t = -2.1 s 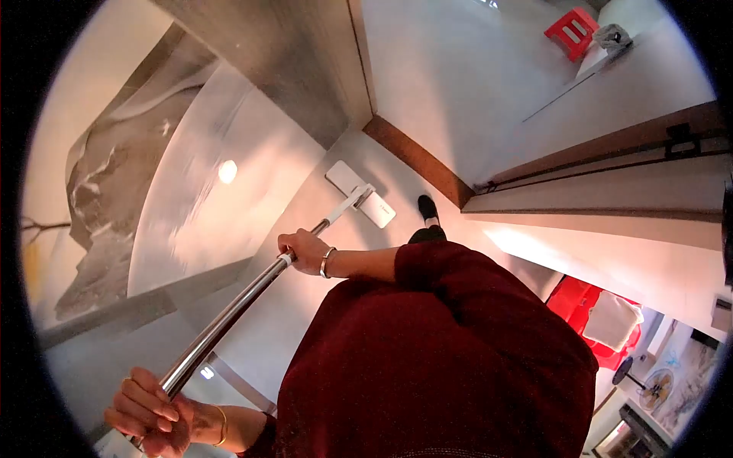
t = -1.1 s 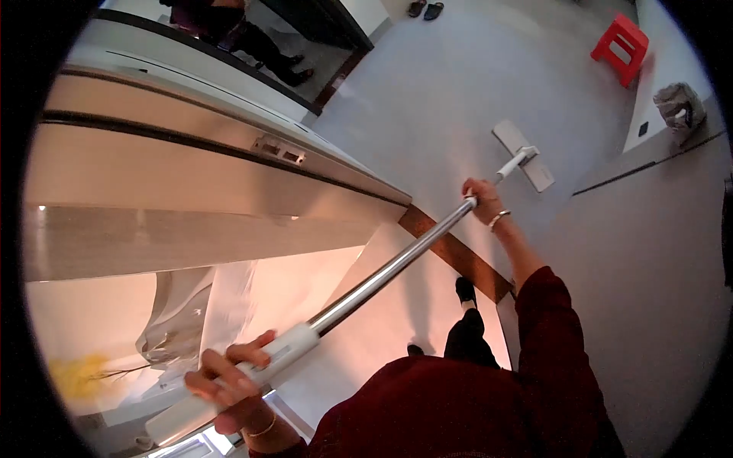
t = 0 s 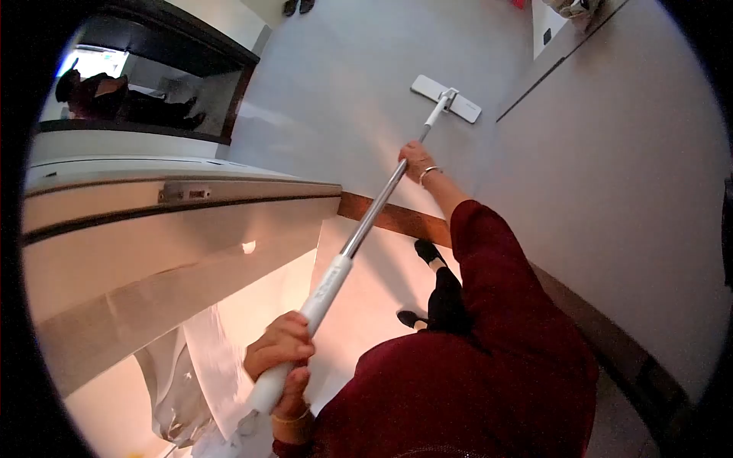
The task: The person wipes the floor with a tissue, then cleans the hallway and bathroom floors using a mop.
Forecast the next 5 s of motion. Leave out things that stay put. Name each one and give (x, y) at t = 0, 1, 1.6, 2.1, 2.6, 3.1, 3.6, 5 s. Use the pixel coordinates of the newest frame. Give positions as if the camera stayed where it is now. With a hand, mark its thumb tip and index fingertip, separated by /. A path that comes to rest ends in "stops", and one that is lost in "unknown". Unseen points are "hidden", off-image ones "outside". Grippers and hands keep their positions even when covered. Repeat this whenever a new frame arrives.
white flat mop with steel handle: (394, 180) (291, 402) (336, 267) (320, 406) (327, 453) (368, 383) (361, 399) (299, 78)
left hand: (299, 382)/(298, 362) outside (266, 456)/(267, 443) outside outside outside outside (230, 182)/(225, 181)
right hand: (400, 168)/(401, 163) (307, 336)/(319, 337) (363, 212)/(372, 205) (337, 341)/(341, 339) (328, 406)/(334, 402) (379, 298)/(387, 295) (371, 336)/(381, 330) (328, 81)/(323, 80)

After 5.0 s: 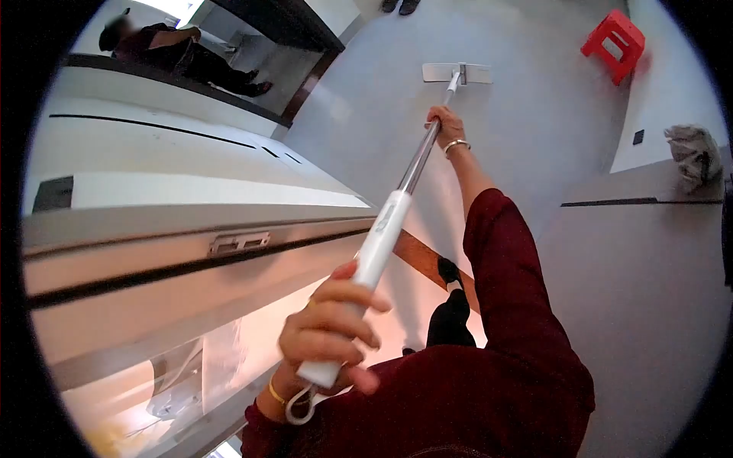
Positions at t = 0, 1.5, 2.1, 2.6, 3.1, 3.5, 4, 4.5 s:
white flat mop with steel handle: (427, 142) (298, 139) (317, 192) (322, 350) (314, 259) (313, 212) (327, 381) (295, 341)
left hand: (379, 390)/(356, 361) (226, 313)/(200, 293) (230, 366)/(241, 357) unknown
right hand: (433, 121)/(429, 119) (299, 147)/(300, 138) (309, 192)/(322, 186) (329, 306)/(354, 305) unknown

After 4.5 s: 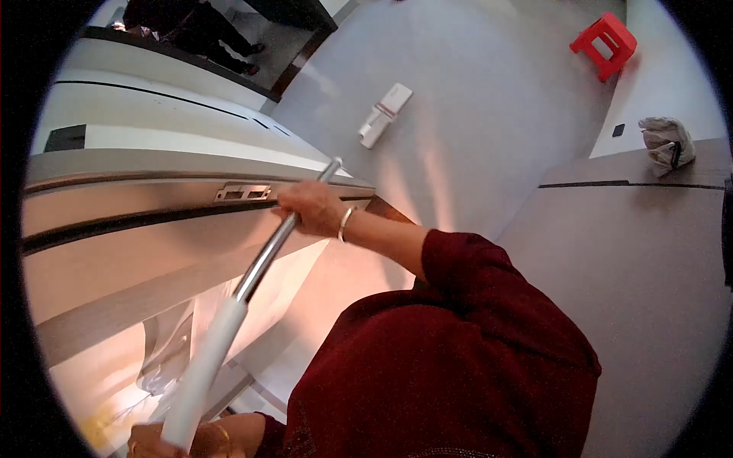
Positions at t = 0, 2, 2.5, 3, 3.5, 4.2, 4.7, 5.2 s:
white flat mop with steel handle: (282, 234) (367, 209) (433, 83) (427, 109) (366, 288) (355, 448) (397, 368) (410, 332)
right hand: (282, 214)/(292, 212) (358, 187)/(376, 191) (408, 85)/(421, 85) (395, 108)/(406, 109) (357, 237)/(368, 237) (340, 384)/(355, 382) (382, 273)/(396, 275) (396, 267)/(398, 264)

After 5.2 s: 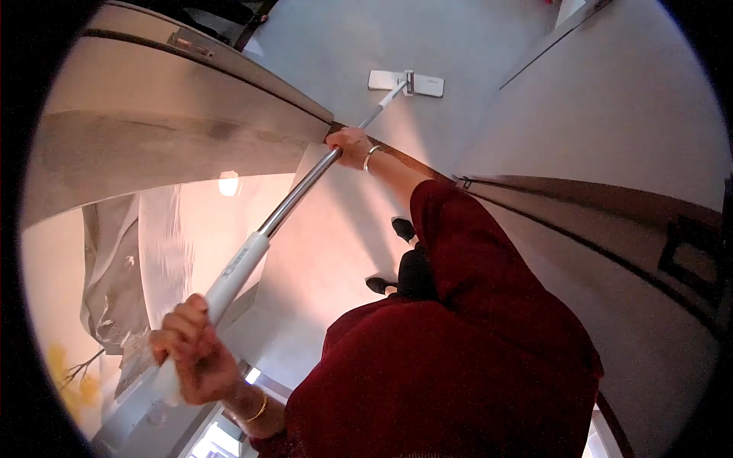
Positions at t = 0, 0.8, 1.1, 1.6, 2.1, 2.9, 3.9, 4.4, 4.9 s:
white flat mop with steel handle: (324, 164) (219, 353) (257, 246) (340, 209) (275, 327) (270, 308) (259, 334) (316, 280) (266, 367)
right hand: (335, 155)/(337, 152) (247, 301)/(242, 293) (302, 188)/(298, 189) (367, 179)/(362, 177) (305, 287)/(302, 286) (311, 228)/(317, 228) (296, 286)/(299, 284) (360, 234)/(361, 231) (305, 333)/(309, 326)

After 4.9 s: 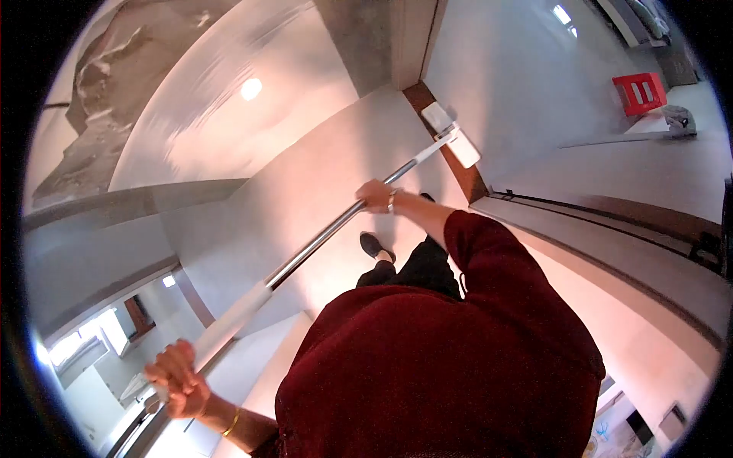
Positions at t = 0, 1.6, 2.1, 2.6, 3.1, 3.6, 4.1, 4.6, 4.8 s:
white flat mop with steel handle: (349, 213) (249, 273) (249, 278) (249, 284) (357, 264) (237, 306) (160, 322) (221, 279) (258, 257)
left hand: (173, 395)/(172, 388) (147, 412)/(143, 408) unknown
right hand: (360, 208)/(367, 203) (291, 255)/(295, 248) unknown

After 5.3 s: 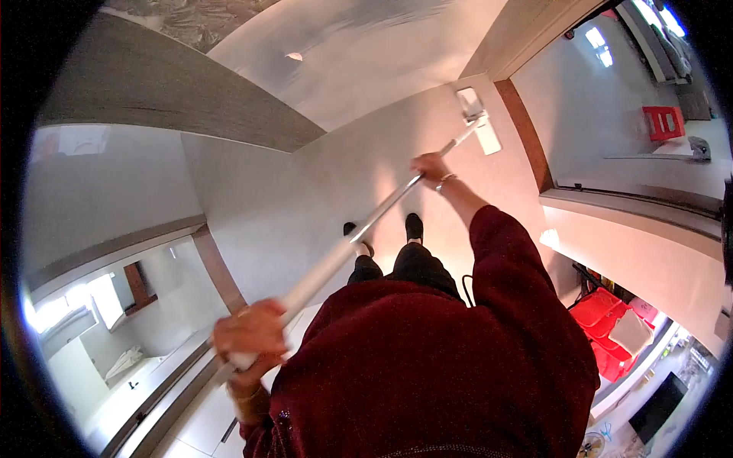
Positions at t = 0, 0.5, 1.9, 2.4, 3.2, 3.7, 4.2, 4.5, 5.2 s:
white flat mop with steel handle: (408, 185) (293, 253) (200, 220) (261, 272) (486, 332) (329, 312) (356, 349) (453, 400) (435, 388)
right hand: (417, 171)/(415, 170) (309, 242)/(309, 240) (255, 206)/(258, 204) (324, 231)/(325, 231) (481, 295)/(494, 293) (341, 248)/(344, 247) (378, 299)/(382, 295) (453, 349)/(458, 347) (434, 360)/(437, 359)

